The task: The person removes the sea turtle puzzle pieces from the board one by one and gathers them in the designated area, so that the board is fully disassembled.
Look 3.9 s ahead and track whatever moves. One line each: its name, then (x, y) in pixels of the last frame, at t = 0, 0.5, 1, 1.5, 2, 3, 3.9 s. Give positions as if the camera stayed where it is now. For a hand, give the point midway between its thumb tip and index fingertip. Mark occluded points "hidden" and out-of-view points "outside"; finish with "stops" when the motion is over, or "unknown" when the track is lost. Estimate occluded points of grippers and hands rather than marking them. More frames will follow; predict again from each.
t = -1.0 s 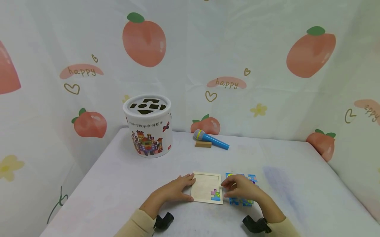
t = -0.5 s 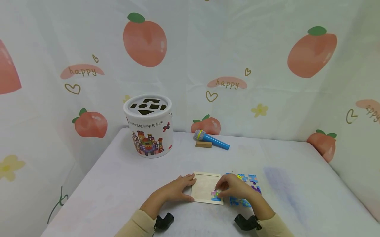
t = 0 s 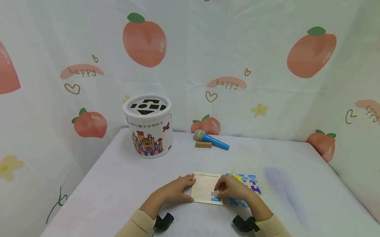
blue, green and pink puzzle piece: (216, 196) (216, 196) (216, 196) (220, 196) (234, 198) (257, 199) (260, 201)
right hand: (214, 194) (214, 194) (213, 193) (219, 193) (232, 194) (258, 197) (262, 203)

